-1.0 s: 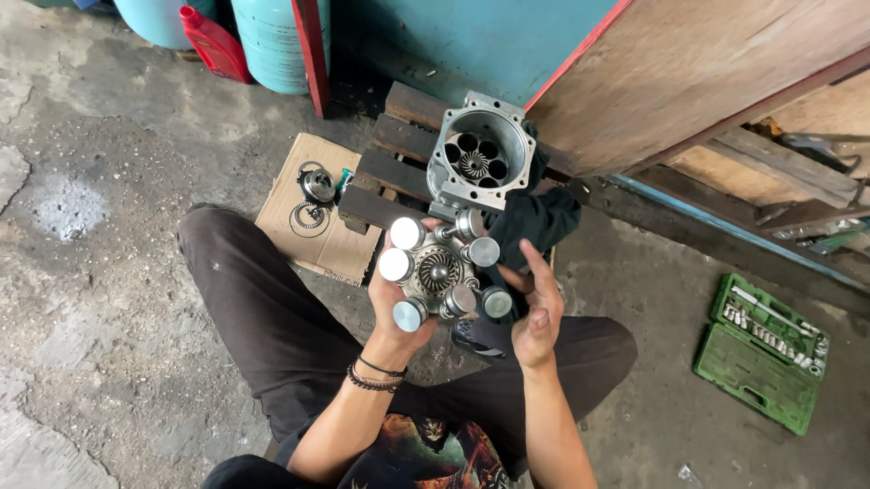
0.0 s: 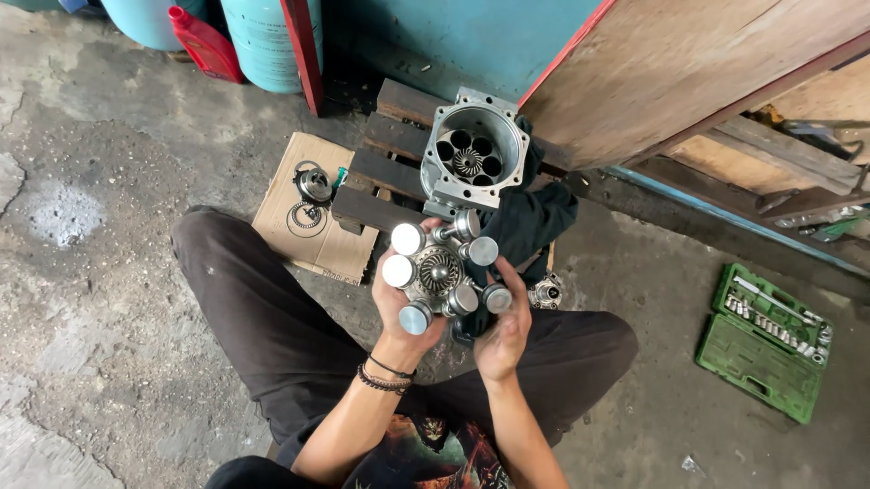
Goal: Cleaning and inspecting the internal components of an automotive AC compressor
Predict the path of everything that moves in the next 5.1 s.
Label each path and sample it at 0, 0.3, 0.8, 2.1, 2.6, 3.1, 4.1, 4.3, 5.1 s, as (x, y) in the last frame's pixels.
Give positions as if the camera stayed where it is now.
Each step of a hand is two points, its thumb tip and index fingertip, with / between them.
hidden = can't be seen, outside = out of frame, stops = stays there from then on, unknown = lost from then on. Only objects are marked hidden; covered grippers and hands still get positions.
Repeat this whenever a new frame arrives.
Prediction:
metal piston and wobble plate assembly: (440, 272) (467, 262) (485, 238) (471, 247) (458, 241) (448, 241) (453, 241) (456, 242) (466, 246)
dark cleaning rag: (523, 231) (532, 223) (522, 256) (527, 259) (527, 261) (528, 233) (527, 236) (529, 238) (537, 230)
left hand: (388, 243)/(430, 216) (409, 244)/(445, 217) (470, 257)/(473, 257) (443, 216)/(468, 199) (413, 220)/(434, 217) (397, 228)/(432, 225) (435, 269)/(433, 225) (448, 273)/(436, 229) (449, 274)/(445, 236)
right hand: (508, 321)/(501, 261) (517, 270)/(505, 249) (522, 226)/(498, 225) (515, 200)/(497, 214) (529, 221)/(515, 194) (481, 281)/(504, 245) (456, 302)/(463, 280) (457, 304)/(462, 282) (475, 298)/(493, 256)

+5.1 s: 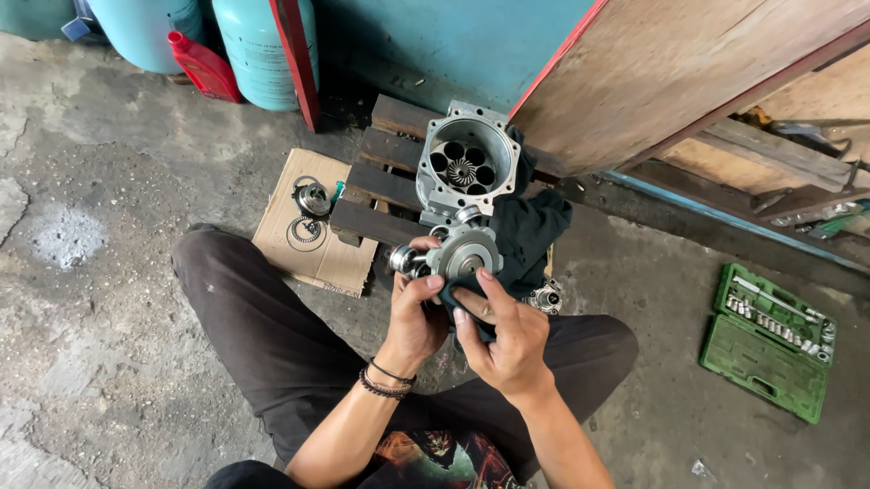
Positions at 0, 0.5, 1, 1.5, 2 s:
metal piston and wobble plate assembly: (455, 255) (440, 262) (439, 267) (414, 254) (414, 256)
left hand: (439, 284)/(436, 246) (462, 294)/(441, 253) (447, 293)/(431, 253) (400, 279)/(380, 240) (401, 284)/(385, 242)
right hand: (465, 307)/(480, 265) (486, 261)/(490, 220) (473, 280)/(475, 239) (457, 305)/(464, 273) (441, 276)/(441, 237)

